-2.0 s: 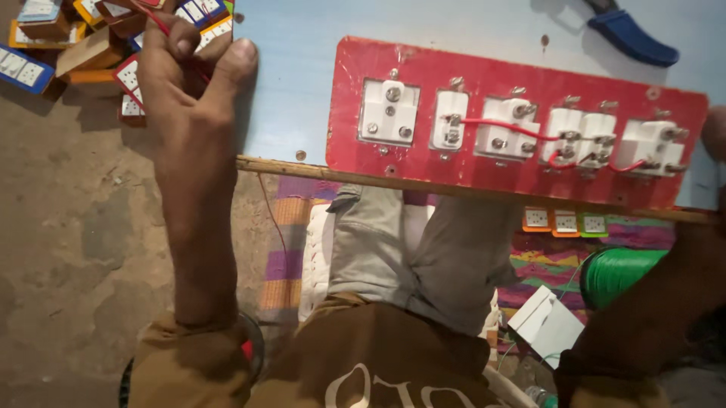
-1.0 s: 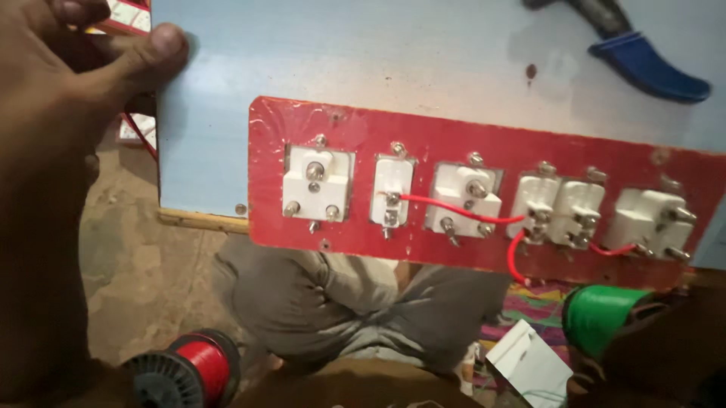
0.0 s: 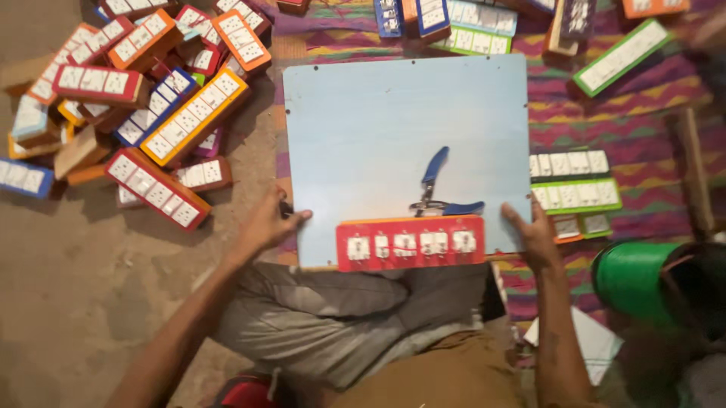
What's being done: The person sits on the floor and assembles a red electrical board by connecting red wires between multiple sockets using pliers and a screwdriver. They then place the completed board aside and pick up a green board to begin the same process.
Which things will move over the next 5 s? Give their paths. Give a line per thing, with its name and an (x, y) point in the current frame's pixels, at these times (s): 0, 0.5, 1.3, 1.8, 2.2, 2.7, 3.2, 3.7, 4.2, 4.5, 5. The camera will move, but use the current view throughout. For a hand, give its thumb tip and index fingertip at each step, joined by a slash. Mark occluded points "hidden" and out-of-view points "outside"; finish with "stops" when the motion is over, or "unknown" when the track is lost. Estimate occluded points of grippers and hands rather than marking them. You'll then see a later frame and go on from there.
light blue low table: (408, 159) (401, 164) (438, 179) stops
red socket board: (411, 244) (411, 244) (411, 244) (411, 244) (424, 228) (421, 222) (424, 222) (422, 222) (423, 225) (430, 225) (401, 228)
yellow-handled screwdriver: (391, 218) (464, 216) (611, 213) outside (517, 245) (472, 253) (453, 264) (445, 257) (461, 240) (458, 240) hidden
red wire: hidden hidden hidden hidden (317, 322) (320, 312) (321, 313) (323, 313) (325, 308) stops
left hand: (304, 213)/(289, 200) (316, 227)/(304, 236) (307, 225)/(282, 233) unknown
right hand: (506, 206)/(510, 188) (522, 191)/(518, 200) (579, 204)/(600, 203) outside (517, 257)/(514, 235) (449, 272)/(457, 261) (436, 257)/(438, 251) (431, 257)/(433, 247) (476, 235)/(494, 206) (463, 247)/(475, 233) (442, 264)/(443, 254)

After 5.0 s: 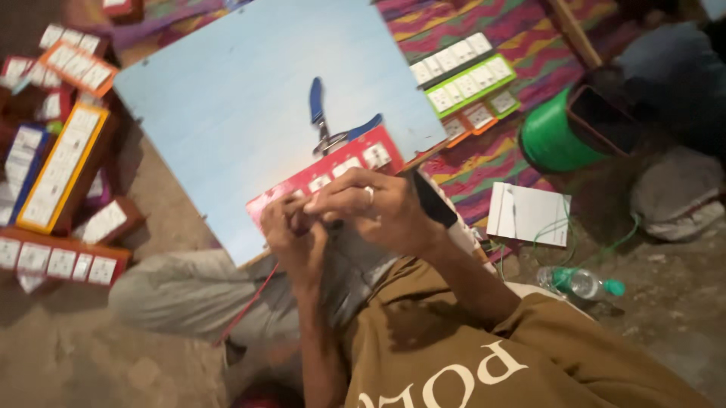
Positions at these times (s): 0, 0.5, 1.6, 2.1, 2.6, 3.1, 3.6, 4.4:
red socket board: (326, 185) (323, 183) (336, 189) (337, 172) (337, 174) (331, 179) (338, 175) (337, 172)
yellow-handled screwdriver: hidden hidden (344, 227) (335, 165) (328, 186) hidden hidden hidden
red wire: (252, 300) (266, 291) (254, 307) (245, 299) (247, 298) (239, 309) (248, 303) (250, 294)
left hand: (309, 212)/(299, 199) (327, 222)/(313, 202) (331, 228)/(319, 204) (322, 201)/(291, 200) (321, 198)/(300, 196) (307, 221)/(294, 221) (318, 220)/(310, 199) (323, 208)/(302, 188)
right hand: (326, 211)/(314, 203) (320, 230)/(307, 223) (346, 225)/(339, 207) (333, 169)/(328, 153) (312, 188)/(302, 176) (313, 199)/(297, 196) (338, 182)/(314, 191) (319, 193)/(305, 188)

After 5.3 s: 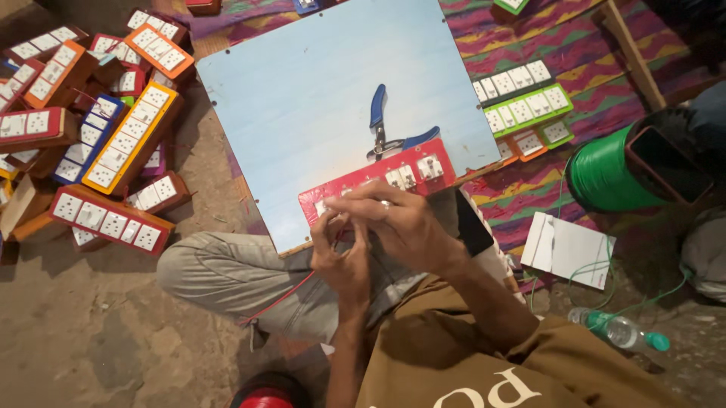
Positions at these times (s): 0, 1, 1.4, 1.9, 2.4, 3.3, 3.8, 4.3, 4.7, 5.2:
red socket board: (378, 187) (359, 198) (337, 196) (343, 195) stops
blue-handled pliers: (388, 133) (388, 133) (388, 133) (344, 133) (375, 97) (334, 243) (311, 271) (311, 270) (327, 281) (353, 278)
yellow-handled screwdriver: hidden (328, 138) (312, 176) stops
red wire: (284, 295) (269, 310) (254, 308) (227, 300) (217, 301) hidden hidden hidden hidden (298, 350)
left hand: (357, 222)/(330, 211) (338, 216)/(324, 207) (311, 217)/(304, 210) (293, 229)/(278, 222) (272, 236)/(268, 221) (283, 219)/(275, 224) (276, 244)/(267, 237) (275, 250)/(251, 247) (278, 272)/(256, 262) (317, 280)/(283, 320)
right hand: (351, 219)/(334, 201) (330, 123)/(343, 107) (325, 127)/(319, 77) (337, 149)/(316, 94) (370, 141)/(359, 97) (328, 256)/(323, 247) (299, 288)/(318, 289) (299, 290)/(309, 275) (323, 299)/(314, 256) (335, 300)/(332, 283)

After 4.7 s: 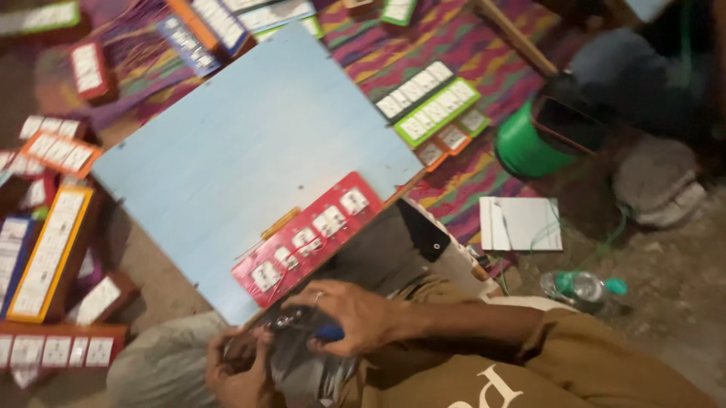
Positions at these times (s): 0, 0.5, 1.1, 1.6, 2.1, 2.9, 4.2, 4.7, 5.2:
red socket board: (306, 239) (306, 239) (306, 239) (306, 239) (294, 249) (291, 257) (308, 242) (306, 247) (311, 241)
blue-handled pliers: (312, 325) (327, 322) (325, 272) (330, 270) (335, 233) (247, 193) stops
yellow-handled screwdriver: (276, 226) (276, 226) (276, 226) (276, 226) (276, 226) (277, 224) (314, 282) (303, 252) (283, 272)
red wire: hidden (300, 405) (226, 372) (231, 366) (224, 371) (211, 386) (219, 379) (216, 383) (221, 378)
left hand: (267, 328)/(241, 326) (300, 330)/(277, 380) (287, 276)/(270, 277) (297, 268)/(288, 264) (308, 262)/(276, 275) (271, 281)/(244, 294) (277, 283)/(251, 287) (274, 294)/(246, 290) (279, 281)/(258, 286)
right hand: (314, 344)/(294, 304) (320, 345)/(315, 328) (327, 282)/(323, 241) (343, 283)/(321, 240) (318, 252)/(322, 219) (281, 221)/(289, 204) (289, 280)/(278, 277) (282, 287)/(272, 252) (283, 272)/(288, 256)

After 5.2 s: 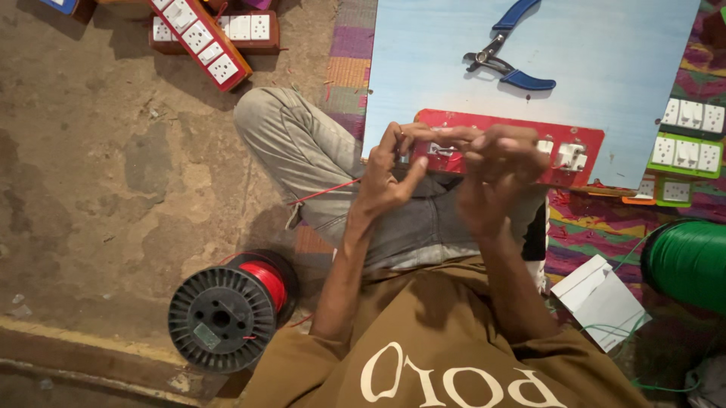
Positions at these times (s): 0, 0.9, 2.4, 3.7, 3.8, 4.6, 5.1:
red socket board: (506, 148) (497, 151) (468, 135) (471, 137) stops
yellow-handled screwdriver: (465, 153) (441, 159) (586, 167) (594, 160) (597, 162) (593, 160) (552, 75)
red wire: (327, 190) (321, 197) (375, 188) (381, 185) stops
left hand: (429, 157)/(415, 146) (412, 158)/(421, 135) (548, 162)/(535, 148) (536, 169)/(538, 156) (538, 168)/(539, 156) (544, 167)/(549, 144) (558, 163)/(553, 143)
right hand: (469, 154)/(501, 143) (434, 169)/(446, 147) (587, 172)/(615, 158) (618, 165)/(627, 150) (603, 164)/(622, 152) (605, 172)/(611, 152) (564, 77)/(600, 56)

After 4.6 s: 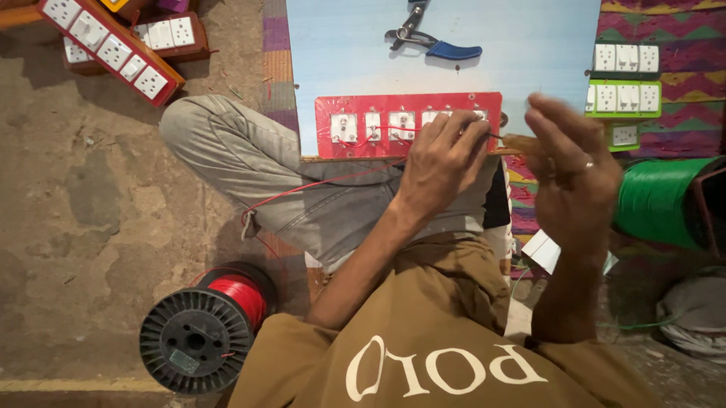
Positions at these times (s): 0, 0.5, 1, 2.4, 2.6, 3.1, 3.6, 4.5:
red socket board: (408, 126) (410, 130) (407, 130) (407, 128) (407, 128) (407, 128) (407, 128) (394, 132)
blue-handled pliers: (423, 34) (423, 34) (481, 15) (443, 196) (455, 205) (512, 168) (508, 183) (436, 28)
yellow-handled screwdriver: (513, 141) (464, 59) (412, 92) (412, 92) (412, 92) (412, 92) (412, 92) (426, 90)
red wire: (323, 182) (326, 186) (293, 190) (304, 199) (305, 198) (359, 226) (355, 227) hidden
left hand: (485, 147)/(485, 124) (497, 141)/(488, 122) (480, 153)/(471, 141) (415, 197)/(403, 186) (428, 184)/(408, 189) (484, 147)/(479, 125) (497, 158)/(466, 139) (408, 146)/(388, 135)
right hand: (536, 146)/(537, 126) (487, 55)/(516, 30) (495, 34)/(514, 1) (431, 204)/(435, 186) (433, 216)/(431, 194) (492, 174)/(516, 134) (491, 181)/(497, 161) (450, 77)/(458, 64)

